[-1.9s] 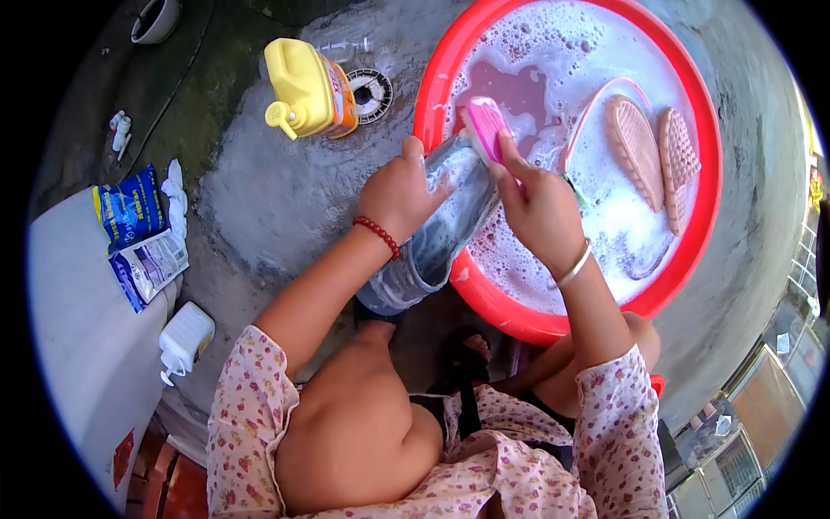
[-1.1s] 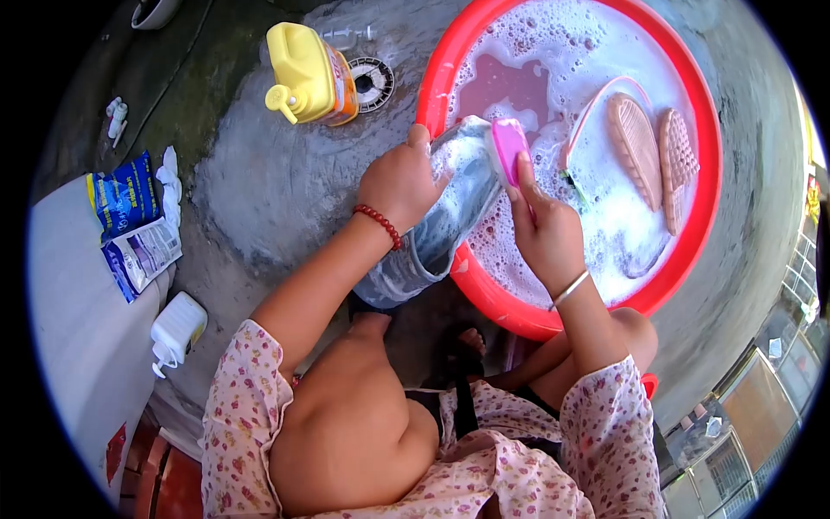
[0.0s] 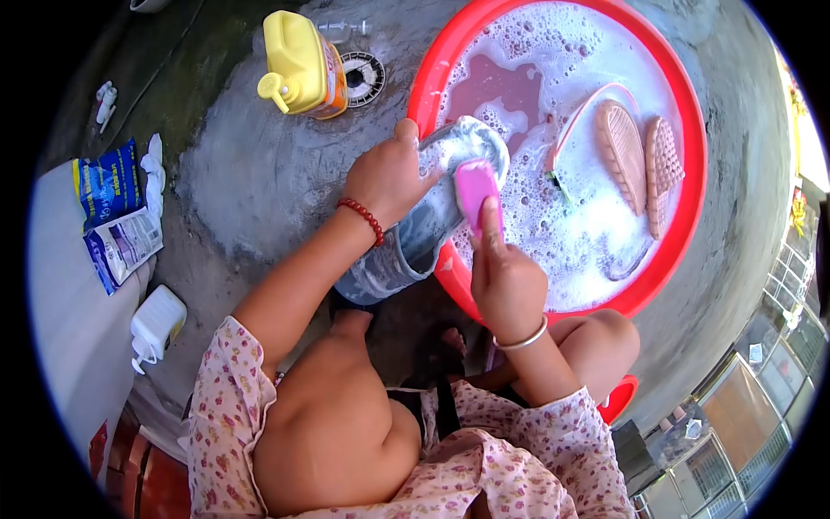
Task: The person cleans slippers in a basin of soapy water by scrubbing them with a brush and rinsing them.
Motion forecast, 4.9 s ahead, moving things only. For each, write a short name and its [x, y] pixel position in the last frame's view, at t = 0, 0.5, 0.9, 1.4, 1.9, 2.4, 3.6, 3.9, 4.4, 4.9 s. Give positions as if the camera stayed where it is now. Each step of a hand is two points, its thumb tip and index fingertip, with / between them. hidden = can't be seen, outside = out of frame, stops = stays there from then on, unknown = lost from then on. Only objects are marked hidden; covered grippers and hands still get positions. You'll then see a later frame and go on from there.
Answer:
grey-blue slipper: [421, 218] [422, 234] [439, 189] [436, 180] [478, 177] [480, 213] [425, 222] [422, 234] stops
pink scrub brush: [479, 199] [485, 174] [465, 186] [515, 136] [508, 168] [507, 180] [451, 203] [435, 96] [455, 86] [465, 197]
left hand: [434, 168]/[406, 139] [405, 258]/[390, 205] [391, 253]/[382, 210] [400, 227]/[416, 191] [475, 274]/[482, 215] [488, 164]/[468, 143] [398, 163]/[408, 190] [396, 164]/[400, 192] [428, 181]/[408, 194] [429, 196]/[408, 206]
right hand: [473, 244]/[493, 199] [482, 204]/[494, 179] [480, 240]/[484, 187] [511, 182]/[527, 144] [505, 192]/[512, 179] [501, 203]/[509, 191] [453, 255]/[463, 204] [425, 158]/[447, 109] [453, 119]/[463, 95] [456, 240]/[475, 202]

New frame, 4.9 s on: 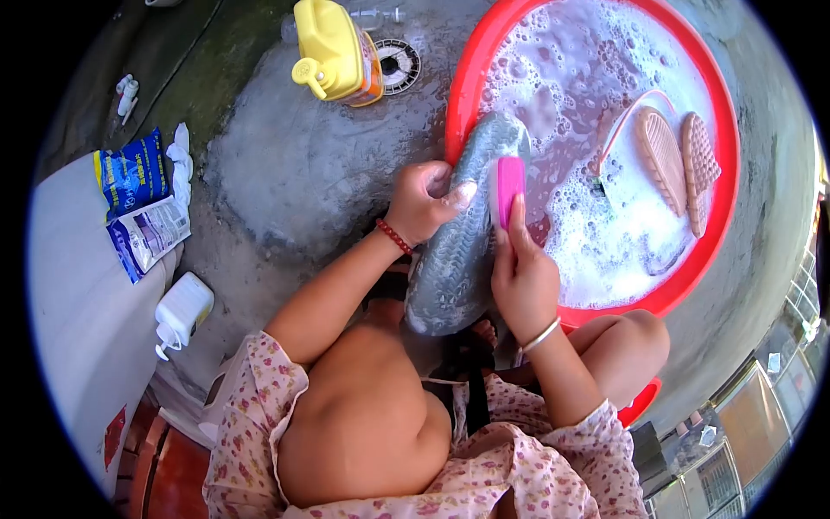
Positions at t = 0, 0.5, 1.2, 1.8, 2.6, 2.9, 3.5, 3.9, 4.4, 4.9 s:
grey-blue slipper: [467, 227] [467, 223] [463, 225] [462, 224] [459, 152] [478, 216] [486, 179] stops
pink scrub brush: [510, 192] [514, 182] [524, 121] [504, 195] [638, 189] [609, 148] [531, 131] [548, 87] [531, 76] [536, 110]
left hand: [473, 189]/[450, 199] [468, 190]/[462, 190] [465, 192]/[460, 186] [468, 190]/[456, 194] [458, 219]/[460, 170] [435, 221]/[459, 195] [476, 215]/[460, 180] [481, 208]/[455, 179] stops
right hand: [499, 236]/[520, 197] [504, 226]/[525, 185] [515, 161]/[533, 129] [496, 247]/[517, 197] [623, 206]/[611, 204] [595, 171]/[587, 171] [525, 189]/[552, 144] [534, 133]/[554, 104] [521, 120]/[536, 85] [527, 153]/[546, 123]

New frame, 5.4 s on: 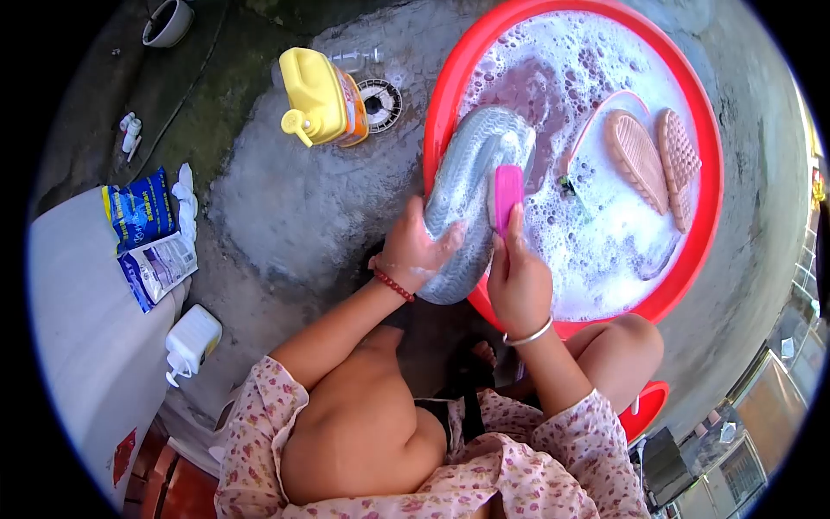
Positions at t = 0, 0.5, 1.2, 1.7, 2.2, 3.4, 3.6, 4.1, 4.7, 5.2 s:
grey-blue slipper: [469, 201] [475, 190] [466, 197] [470, 202] [472, 206] [517, 210] [521, 207] [526, 219] [443, 190] [459, 201]
pink scrub brush: [507, 200] [485, 238] [517, 114] [519, 115] [530, 153] [565, 170] [568, 171] [603, 199] [480, 109] [488, 189]
left hand: [459, 226]/[428, 209] [462, 219]/[432, 201] [458, 219]/[431, 202] [463, 222]/[427, 207] [463, 219]/[426, 204] [514, 201]/[496, 188] [507, 188]/[504, 180] [504, 201]/[489, 202] [422, 194]/[445, 222] [427, 189]/[454, 220]
right hand: [499, 246]/[520, 203] [475, 287]/[502, 240] [503, 159]/[524, 128] [514, 140]/[529, 125] [520, 185]/[538, 162] [541, 196]/[572, 172] [545, 204]/[574, 173] [602, 227]/[587, 212] [479, 171]/[493, 126] [493, 265]/[507, 203]

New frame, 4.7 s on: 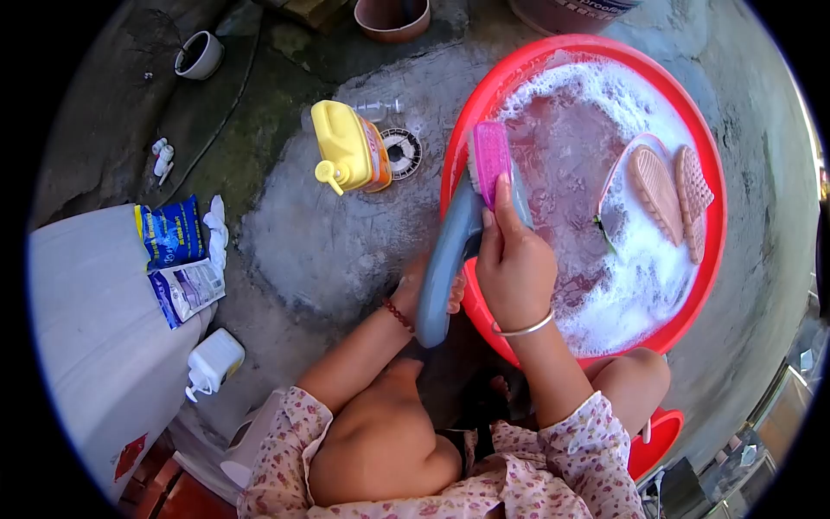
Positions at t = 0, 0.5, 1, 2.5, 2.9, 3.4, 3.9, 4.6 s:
grey-blue slipper: [460, 236] [474, 247] [489, 237] [483, 254] [471, 248] [474, 240] [433, 241] [479, 229]
pink scrub brush: [490, 163] [498, 237] [479, 283] [537, 180] [488, 232] [530, 164] [459, 252] [485, 164]
left hand: [442, 239]/[463, 266] [445, 236]/[470, 265] [446, 237]/[470, 257] [447, 241]/[476, 259] [441, 245]/[471, 259] [438, 258]/[458, 274] [424, 259]/[458, 289] [468, 283]/[448, 256]
right hand: [490, 221]/[502, 179] [502, 306]/[514, 250] [494, 335]/[499, 283] [542, 234]/[552, 190] [503, 296]/[509, 243] [531, 213]/[545, 178] [462, 298]/[468, 257] [472, 234]/[479, 217]

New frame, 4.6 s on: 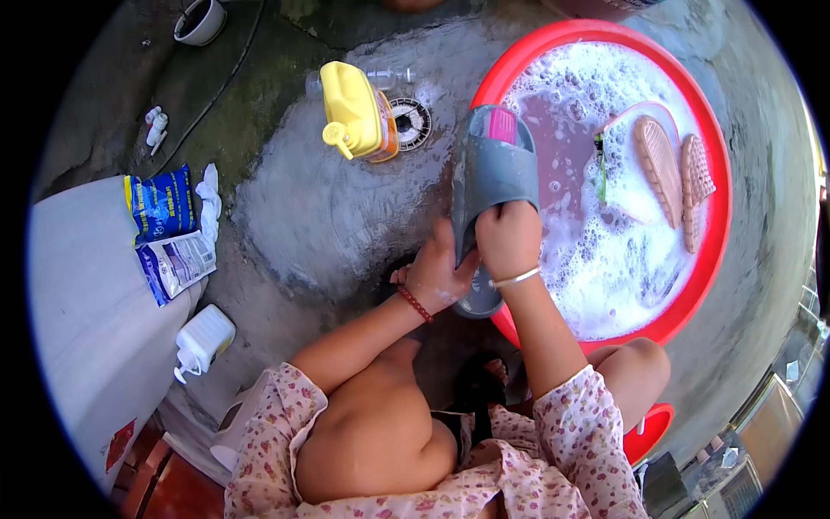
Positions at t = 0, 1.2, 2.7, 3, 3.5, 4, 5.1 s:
grey-blue slipper: [490, 197] [490, 195] [490, 195] [494, 188] [494, 197] [495, 196] [496, 180]
pink scrub brush: [502, 130] [498, 218] [481, 267] [486, 230] [503, 279] [502, 280] [485, 207]
left hand: [477, 252]/[457, 224] [478, 238]/[460, 211] [459, 217]/[450, 222] [465, 213]/[451, 218] [473, 219]/[450, 219] [478, 222]/[452, 218] [473, 220]/[447, 210]
right hand: [486, 199]/[492, 183] [504, 245]/[512, 214] [478, 315]/[492, 275] [483, 288]/[497, 246] [500, 322]/[514, 281] [499, 326]/[513, 289] [485, 225]/[496, 185]

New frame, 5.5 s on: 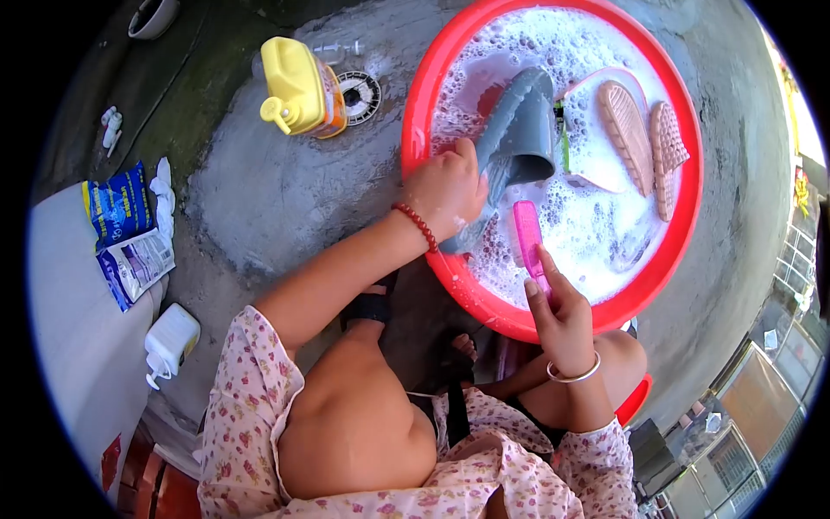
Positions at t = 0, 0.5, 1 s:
grey-blue slipper: [506, 153] [515, 121] [520, 178]
pink scrub brush: [528, 243] [572, 267] [656, 252]
left hand: [478, 177]/[457, 162] [476, 131]/[466, 125] [523, 175]/[514, 175]
right hand: [528, 288]/[541, 250] [571, 318]/[585, 275] [647, 282]/[638, 267]

